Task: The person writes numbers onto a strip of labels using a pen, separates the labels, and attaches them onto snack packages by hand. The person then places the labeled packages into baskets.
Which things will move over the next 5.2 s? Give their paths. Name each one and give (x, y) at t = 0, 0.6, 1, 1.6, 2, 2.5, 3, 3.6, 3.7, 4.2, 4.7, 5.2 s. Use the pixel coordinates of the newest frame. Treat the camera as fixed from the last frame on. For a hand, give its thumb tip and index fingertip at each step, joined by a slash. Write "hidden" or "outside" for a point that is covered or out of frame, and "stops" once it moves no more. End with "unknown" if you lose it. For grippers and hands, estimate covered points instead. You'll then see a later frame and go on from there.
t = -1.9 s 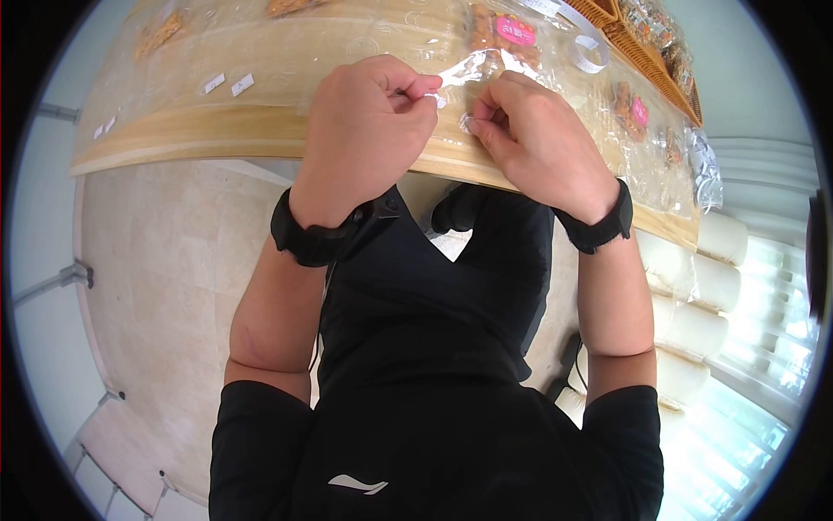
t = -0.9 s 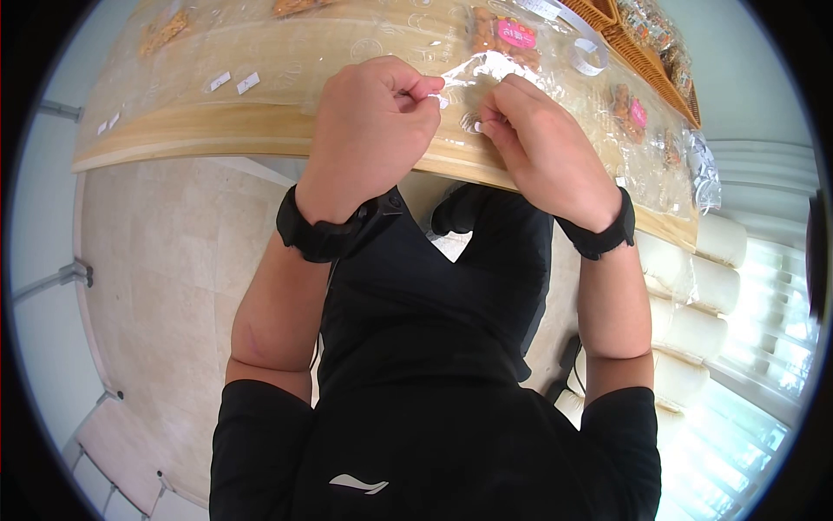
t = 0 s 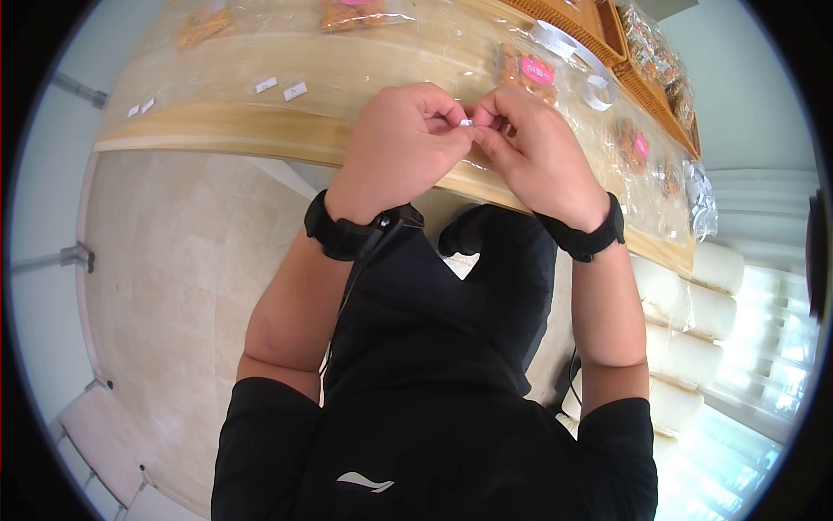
wad of small white labels: (465, 122) (468, 125) (475, 130) (366, 105) (224, 68) (226, 78) stops
left hand: (457, 131)/(458, 129) (456, 131)/(460, 131) (465, 131)/(464, 130) (350, 107)/(351, 108) (226, 73)/(221, 75) (226, 80)/(221, 87) (226, 80)/(223, 83) (227, 79)/(223, 86) (226, 83)/(226, 96) (228, 77)/(225, 87) (226, 80)/(225, 87) (225, 83)/(226, 94)
right hand: (479, 135)/(486, 127) (478, 131)/(486, 126) (490, 131)/(486, 126) (482, 124)/(478, 119) (313, 71)/(318, 67) (264, 83)/(257, 82) (268, 81)/(260, 79) (269, 80)/(258, 82) (269, 78)/(258, 82) (267, 79)/(261, 79) (259, 80)/(260, 82) (258, 82)/(260, 82)

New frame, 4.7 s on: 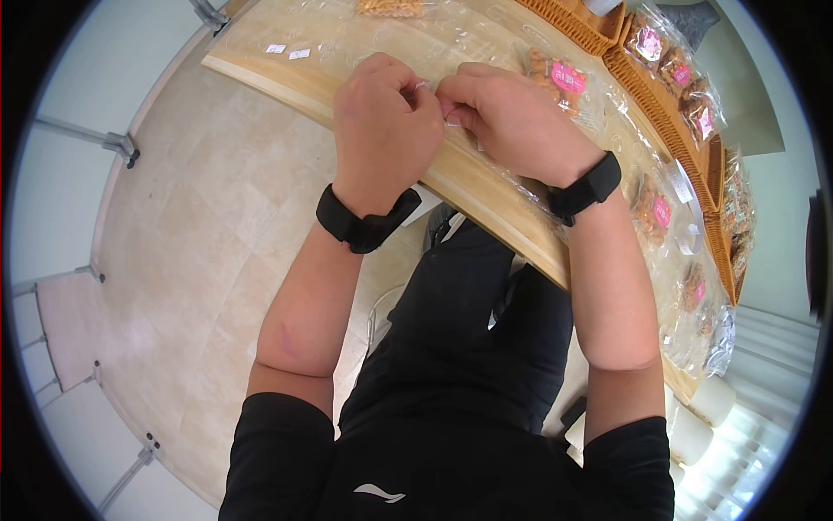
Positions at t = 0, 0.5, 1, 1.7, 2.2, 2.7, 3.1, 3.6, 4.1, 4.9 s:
wad of small white labels: (423, 85) (424, 84) (423, 84) (425, 85) (424, 86) (423, 85) (430, 87) (436, 87) (437, 95) (254, 31)
small white label: (453, 124) (452, 123) (458, 119) (463, 119) (467, 115) (476, 106) (444, 99) (447, 88) hidden hidden
left hand: (421, 85)/(415, 91) (420, 89)/(416, 101) (419, 89)/(415, 103) (423, 89)/(421, 101) (420, 92)/(422, 99) (425, 88)/(415, 89) (426, 97)/(422, 89) (429, 93)/(428, 88) (433, 100)/(429, 102) (252, 33)/(253, 41)
right hand: (460, 110)/(455, 110) (457, 111)/(451, 108) (474, 113)/(465, 108) (470, 113)/(458, 107) (486, 116)/(477, 106) (486, 98)/(484, 98) (476, 107)/(455, 91) (464, 109)/(443, 83) (396, 32)/(395, 41) (348, 46)/(381, 51)

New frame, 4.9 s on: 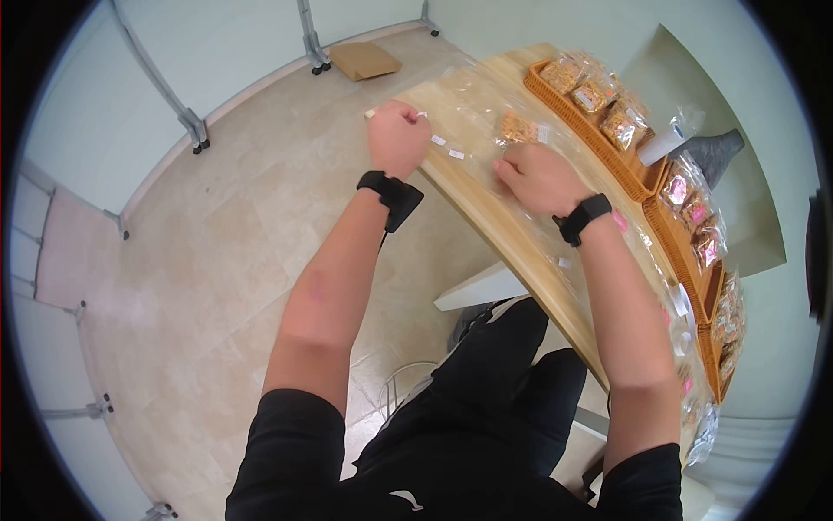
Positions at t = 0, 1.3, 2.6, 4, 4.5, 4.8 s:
wad of small white labels: (423, 115) (435, 119) (426, 116) (427, 128) (522, 175) (572, 206)
small white label: (439, 141) (448, 146) (444, 145) (461, 129) (529, 179) hidden
left hand: (422, 116)/(419, 123) (436, 118)/(428, 123) (426, 116)/(420, 121) (417, 124)/(428, 127) (511, 165)/(527, 173) (570, 202)/(575, 206)
right hand: (499, 168)/(514, 178) (456, 141)/(454, 136) (444, 138)/(447, 137) (467, 142)/(467, 132) (534, 190)/(528, 170) (579, 223)/(577, 203)

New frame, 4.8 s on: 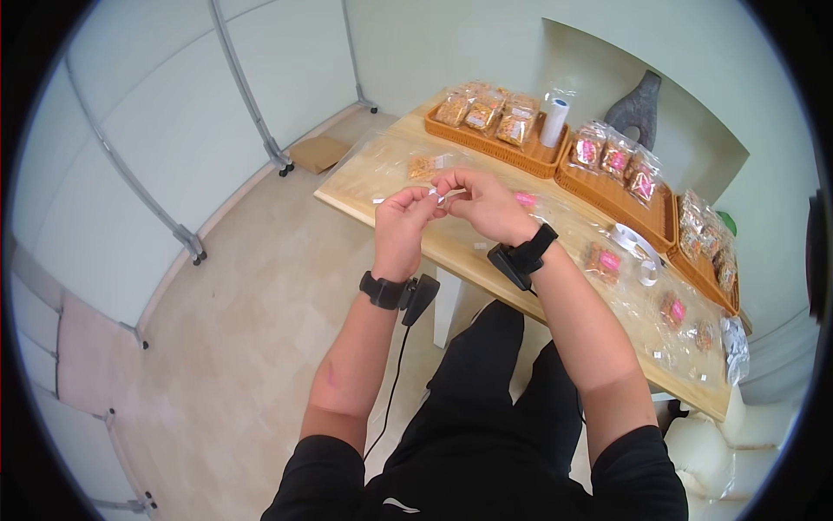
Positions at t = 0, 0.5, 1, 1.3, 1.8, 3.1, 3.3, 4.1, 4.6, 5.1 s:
wad of small white labels: (436, 195) (516, 221) (627, 297) (673, 358) (741, 392) (726, 376) hidden hidden hidden hidden
left hand: (431, 194)/(439, 195) (514, 226)/(517, 222) (620, 297)/(619, 296) (657, 368)/(663, 360) (552, 388)/(551, 384) (534, 390)/(536, 388) (533, 392)/(535, 389) (532, 391)/(526, 391) (644, 391)/(645, 379) (646, 385)/(649, 364)
right hand: (447, 204)/(440, 192) (525, 223)/(529, 213) (636, 305)/(635, 301) (677, 362)/(677, 360) (744, 390)/(743, 390) (725, 376)/(727, 377) (726, 376)/(727, 376) (736, 382)/(734, 381) (717, 353)/(716, 350) (706, 352)/(708, 363)

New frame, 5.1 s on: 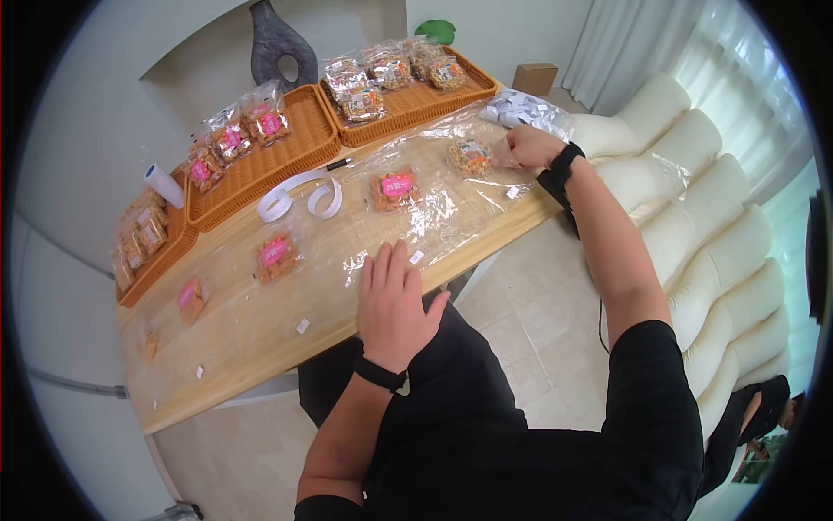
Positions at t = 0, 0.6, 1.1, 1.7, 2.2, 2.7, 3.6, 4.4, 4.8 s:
snack package with multicolored print: (471, 156) (527, 128) (431, 70) (399, 81) stops
snack package with pink label: (394, 189) (394, 189) (394, 189) (394, 189) (394, 189) (389, 90) (277, 132) stops
left hand: (439, 295)/(415, 280) (435, 293)/(412, 276) (433, 291)/(409, 274) (432, 294)/(409, 274) (433, 298)/(409, 275) (419, 292)/(402, 270) (417, 291)/(408, 273) (260, 327)/(250, 322) (264, 329)/(254, 326)
right hand: (494, 162)/(510, 166) (546, 111)/(548, 113) (448, 47)/(448, 51) (440, 109)/(444, 114) (425, 182)/(435, 188) (400, 58)/(401, 64) (303, 138)/(309, 140) (329, 244)/(330, 249) (311, 248)/(323, 257)

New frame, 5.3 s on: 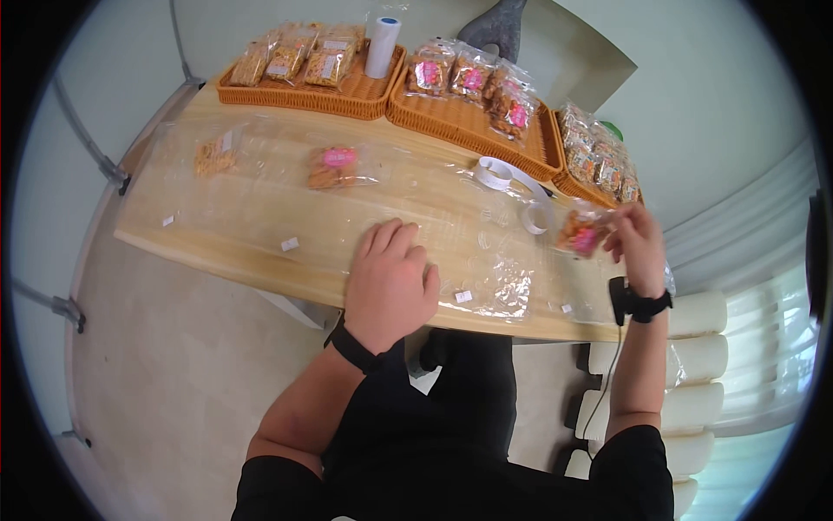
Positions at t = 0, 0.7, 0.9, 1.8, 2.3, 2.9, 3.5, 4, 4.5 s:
snack package with pink label: (582, 233) (501, 92) (505, 86) stops
snack package with pink label: (335, 167) (335, 167) (335, 167) (409, 153) (341, 52) (480, 69) (461, 91) stops
yellow snack package with white label: (216, 155) (216, 155) (216, 155) (216, 155) (216, 155) (216, 155) (216, 155) (216, 155) (286, 115)
left hand: (428, 268)/(416, 260) (426, 267)/(413, 260) (424, 264)/(412, 258) (278, 239)/(270, 232) (276, 237)/(270, 233) (279, 236)/(272, 236) (277, 235)/(271, 217) (184, 199)/(178, 184) (189, 200)/(180, 185)
right hand: (617, 215)/(611, 220) (511, 62)/(509, 62) (491, 83)/(485, 89) (442, 123)/(438, 130) (362, 16)/(362, 24) (499, 44)/(500, 48) (502, 56)/(500, 68) (265, 152)/(268, 159) (298, 75)/(295, 82)

